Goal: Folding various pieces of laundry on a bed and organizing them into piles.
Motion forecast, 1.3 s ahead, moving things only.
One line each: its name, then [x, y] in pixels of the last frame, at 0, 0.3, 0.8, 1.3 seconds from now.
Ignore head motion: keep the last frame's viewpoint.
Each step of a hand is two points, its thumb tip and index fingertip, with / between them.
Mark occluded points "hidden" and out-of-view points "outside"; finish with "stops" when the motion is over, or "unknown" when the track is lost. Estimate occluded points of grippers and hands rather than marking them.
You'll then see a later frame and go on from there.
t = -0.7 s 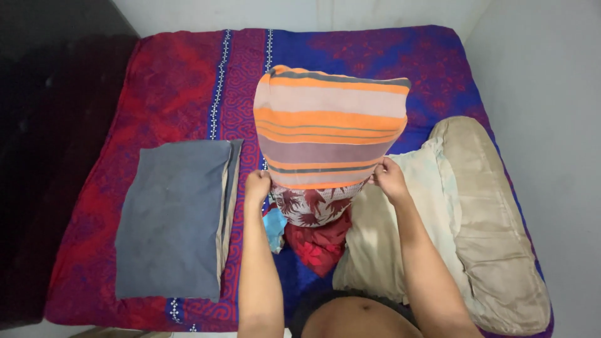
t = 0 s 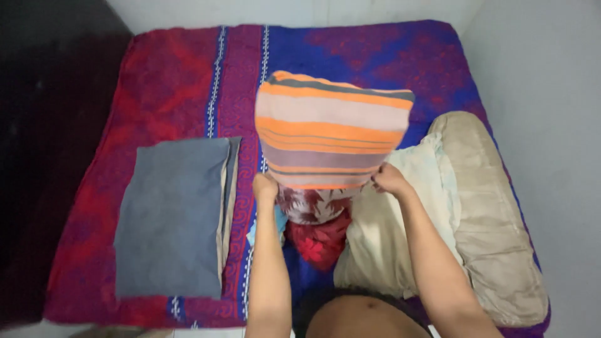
orange striped pillowcase: [332, 130] [317, 134] [329, 117] [329, 121]
left hand: [267, 175]/[270, 180] [259, 178]/[263, 182] [271, 171]/[276, 169] [270, 167]/[278, 158]
right hand: [372, 174]/[371, 177] [358, 179]/[360, 180] [367, 172]/[362, 176] [367, 169]/[364, 173]

